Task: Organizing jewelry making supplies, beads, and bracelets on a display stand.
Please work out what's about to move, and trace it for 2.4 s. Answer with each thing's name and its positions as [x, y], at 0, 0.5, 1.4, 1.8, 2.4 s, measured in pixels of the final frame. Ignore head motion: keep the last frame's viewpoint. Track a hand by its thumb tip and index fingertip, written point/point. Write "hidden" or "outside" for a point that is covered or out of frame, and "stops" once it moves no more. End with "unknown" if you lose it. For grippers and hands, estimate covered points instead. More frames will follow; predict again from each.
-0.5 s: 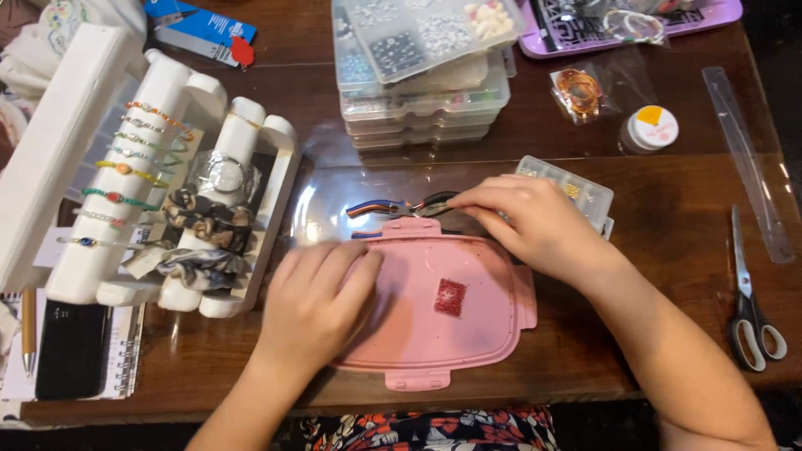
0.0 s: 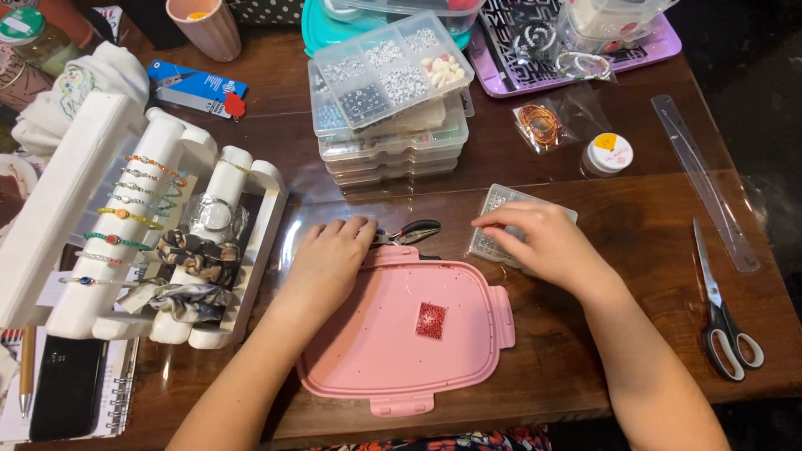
small clear compartment box of findings: [523, 228] [517, 231] [523, 224] [538, 218] [556, 218]
blue and orange handled pliers: [380, 237] [376, 237] [366, 225] [362, 221] [361, 222]
black handled pliers: [414, 234] [410, 234] [394, 215] [386, 208] [384, 209]
left hand: [348, 257]/[368, 227] [354, 240]/[366, 236] [339, 216]/[345, 221] [327, 224]/[337, 221] [328, 227]/[336, 224]
right hand: [487, 231]/[477, 226] [495, 224]/[488, 218] [472, 258]/[472, 250] [492, 251]/[488, 244] [505, 246]/[516, 245]

